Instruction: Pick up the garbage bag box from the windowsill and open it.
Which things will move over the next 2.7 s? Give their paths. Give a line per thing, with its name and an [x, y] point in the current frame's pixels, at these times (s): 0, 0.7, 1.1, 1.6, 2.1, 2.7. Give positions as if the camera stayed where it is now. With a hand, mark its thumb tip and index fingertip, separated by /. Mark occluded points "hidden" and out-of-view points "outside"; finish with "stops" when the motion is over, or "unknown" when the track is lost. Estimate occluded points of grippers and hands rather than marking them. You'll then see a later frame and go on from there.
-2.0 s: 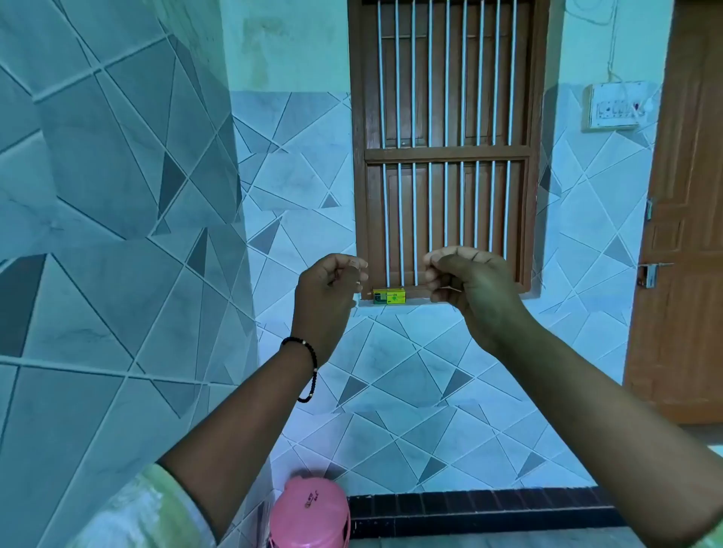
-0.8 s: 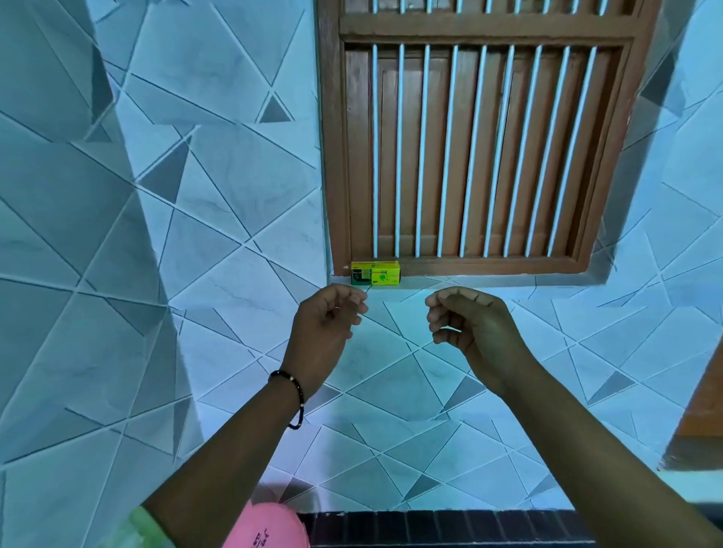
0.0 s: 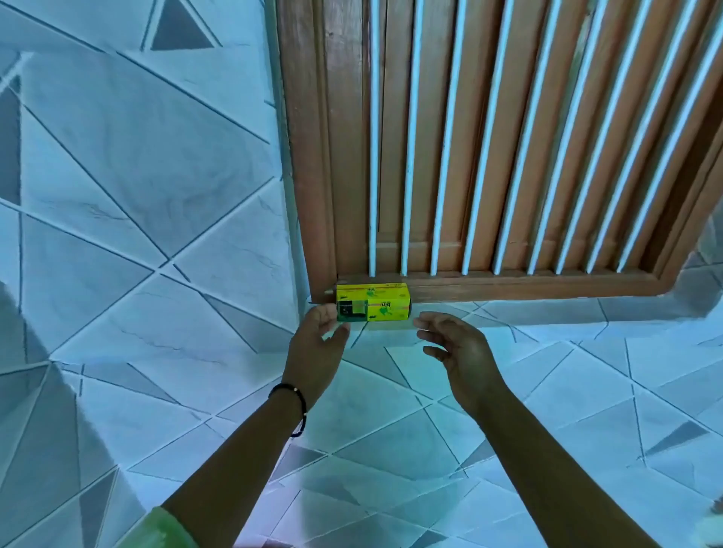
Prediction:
yellow garbage bag box: [373, 302] [373, 316] [345, 404] [347, 427] [364, 435] [372, 448]
left hand: [349, 324]/[344, 312] [350, 333]/[340, 301] [306, 400]/[299, 383] [355, 454]/[305, 402] [369, 450]/[341, 404] [373, 438]/[356, 408]
right hand: [434, 322]/[419, 319] [428, 346]/[406, 314] [382, 438]/[396, 410] [400, 430]/[404, 421] [413, 468]/[431, 429] [395, 513]/[426, 459]

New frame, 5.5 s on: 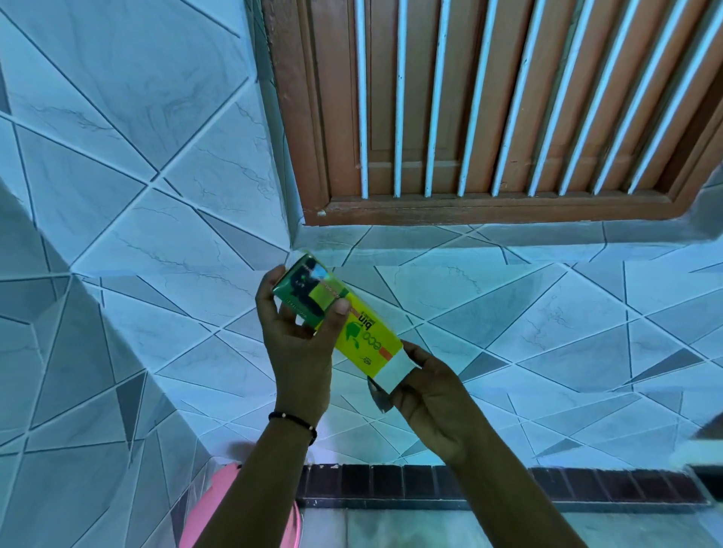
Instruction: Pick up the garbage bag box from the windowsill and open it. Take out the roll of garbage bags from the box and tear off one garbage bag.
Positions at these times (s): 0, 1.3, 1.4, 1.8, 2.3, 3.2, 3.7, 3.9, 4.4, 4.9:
yellow garbage bag box: [340, 320] [343, 244] [354, 231] [361, 224] stops
black garbage bag roll: hidden [480, 309] [474, 305] [456, 302] [439, 328] [424, 391] [456, 403] [472, 416] [501, 388] [471, 373]
single black garbage bag: hidden hidden hidden hidden hidden hidden [406, 380] [405, 385] [395, 359] [429, 431]
left hand: [345, 297]/[289, 265] [317, 267]/[307, 239] [333, 247]/[322, 227] [347, 231]/[333, 225] [439, 354]/[422, 302] [404, 357]/[394, 367] [394, 351]/[386, 363] [374, 347]/[367, 361] [328, 339]/[328, 347] [455, 453]/[414, 340]
right hand: [384, 361]/[373, 341] [503, 326]/[489, 314] [504, 326]/[482, 309] [484, 318]/[468, 302] [446, 327]/[441, 308] [434, 362]/[406, 357] [460, 373]/[418, 360] [489, 381]/[441, 367] [511, 358]/[485, 356] [461, 339]/[442, 346]

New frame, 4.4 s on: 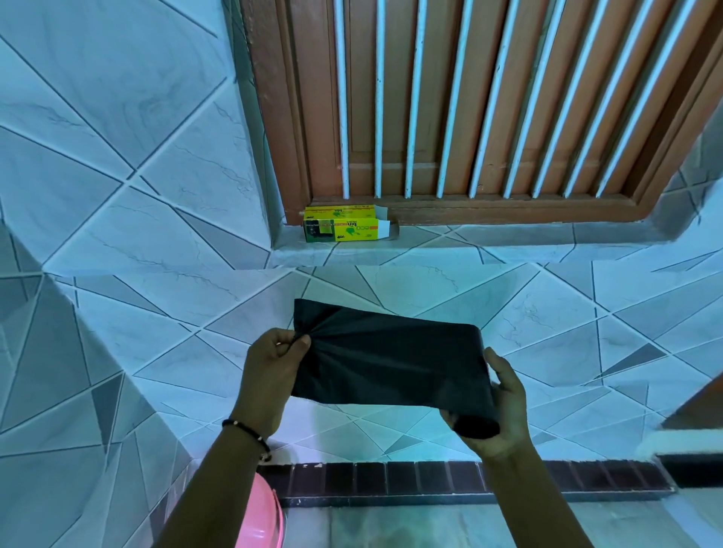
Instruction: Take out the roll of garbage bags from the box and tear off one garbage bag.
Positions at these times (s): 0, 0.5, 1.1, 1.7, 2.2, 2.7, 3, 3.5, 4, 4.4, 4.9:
black garbage bag roll: [471, 382] [444, 368] [451, 375] [474, 390] [438, 387] [462, 402] [489, 408] [470, 416] [463, 414] [446, 442] [443, 443]
single black garbage bag: [373, 356] [404, 424] [379, 375] [356, 394] [386, 401] [364, 395] [371, 398] [344, 407] [375, 467] [378, 484] [375, 483]
left hand: [307, 337]/[307, 345] [429, 445]/[390, 337] [319, 404]/[337, 345] [284, 412]/[297, 363] [403, 352]/[396, 349] [371, 348]/[367, 359] [343, 350]/[335, 358] [311, 367]/[299, 370] [400, 369]/[403, 383] [413, 377]/[412, 397] [401, 368]/[374, 401]
right hand: [480, 353]/[457, 352] [434, 336]/[417, 342] [458, 356]/[429, 351] [470, 365]/[434, 355] [418, 351]/[390, 356] [472, 373]/[429, 361] [493, 388]/[448, 373] [464, 385]/[425, 375] [428, 352]/[398, 367] [402, 373]/[397, 390] [402, 368]/[398, 383]

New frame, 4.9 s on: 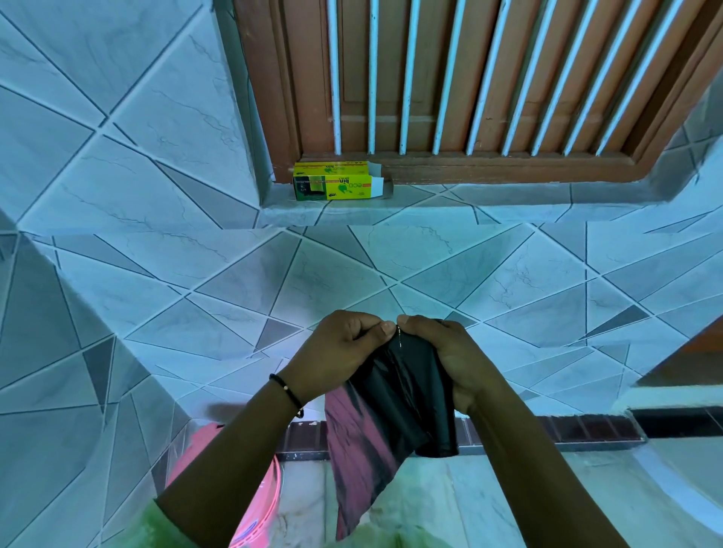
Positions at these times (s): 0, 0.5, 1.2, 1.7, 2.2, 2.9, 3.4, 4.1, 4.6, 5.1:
black garbage bag roll: [434, 392] [434, 399] [434, 384] [425, 378] [418, 361] [423, 347] [427, 341] [429, 329] [433, 338] [427, 331]
single black garbage bag: [367, 429] [377, 435] [393, 422] [353, 419] [342, 420] [377, 400] [380, 384] [347, 404] [364, 412] [395, 425]
left hand: [394, 322]/[367, 354] [394, 321]/[365, 356] [398, 312]/[393, 351] [390, 350]/[390, 353] [378, 345]/[386, 343] [389, 314]/[409, 322] [389, 318]/[410, 324] [393, 352]/[398, 359] [402, 332]/[401, 358] [398, 312]/[401, 344]
right hand: [394, 322]/[390, 336] [397, 322]/[409, 339] [401, 310]/[401, 333] [414, 344]/[391, 340] [399, 308]/[372, 328] [407, 312]/[381, 309] [411, 303]/[389, 309] [398, 324]/[397, 302] [406, 329]/[404, 325] [399, 313]/[399, 320]

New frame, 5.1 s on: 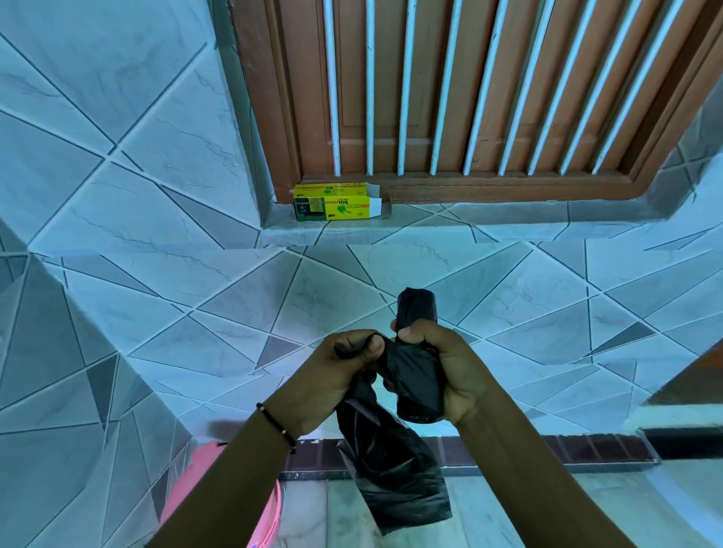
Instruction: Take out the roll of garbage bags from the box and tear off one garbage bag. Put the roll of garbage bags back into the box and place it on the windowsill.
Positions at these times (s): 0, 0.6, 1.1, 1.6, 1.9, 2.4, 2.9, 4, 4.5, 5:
yellow garbage bag box: [334, 201] [334, 201] [334, 201] [334, 201] [334, 201] [334, 201] [334, 201] [359, 204] [349, 302] [343, 320]
black garbage bag roll: [419, 355] [418, 347] [414, 342] [429, 329] [450, 321] [428, 340] [420, 261] [460, 249] [444, 263] [420, 283]
single black garbage bag: [386, 452] [387, 440] [342, 420] [351, 431] [340, 416] [366, 408] [389, 355] [329, 289] [364, 381] [321, 420]
left hand: [391, 336]/[393, 368] [382, 331]/[394, 367] [382, 353]/[387, 357] [367, 331]/[379, 348] [341, 338]/[361, 335] [423, 312]/[422, 299] [409, 255]/[402, 254] [357, 222]/[344, 192] [368, 321]/[349, 298] [366, 339]/[344, 311]
right hand: [392, 337]/[391, 345] [392, 324]/[395, 327] [401, 343]/[383, 325] [402, 327]/[408, 319] [422, 315]/[426, 316] [416, 307]/[394, 330] [448, 267]/[423, 265] [481, 258]/[477, 251] unknown

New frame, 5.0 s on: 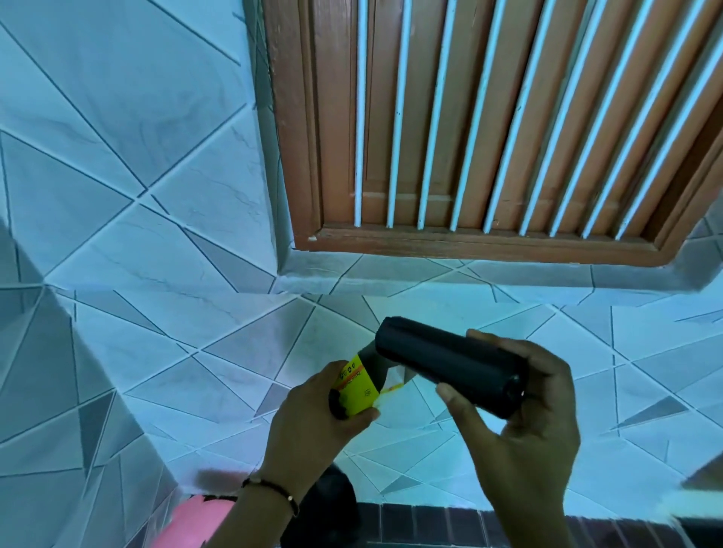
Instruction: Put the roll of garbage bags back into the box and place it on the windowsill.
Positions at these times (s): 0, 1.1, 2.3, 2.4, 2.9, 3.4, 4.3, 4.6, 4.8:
yellow garbage bag box: [357, 384] [349, 402] [373, 426] [375, 427] [371, 418] [378, 412] [370, 250] stops
black garbage bag roll: [451, 364] [410, 391] hidden hidden hidden hidden hidden hidden hidden
single black garbage bag: [328, 505] [306, 521] outside [325, 547] outside [319, 543] [302, 360] [317, 342] [324, 341]
left hand: [382, 409]/[359, 375] [374, 426]/[353, 366] [400, 464]/[380, 399] [401, 466]/[384, 406] [401, 450]/[381, 392] [398, 442]/[380, 369] [340, 250]/[340, 247] [337, 249]/[331, 263] [337, 246]/[335, 245]
right hand: [431, 395]/[491, 341] [386, 411]/[425, 360] [403, 421]/[401, 399] [391, 425]/[396, 403] [393, 391]/[372, 363] [370, 402]/[374, 372] [380, 269]/[392, 243] [379, 264]/[394, 243] [379, 264]/[397, 246]

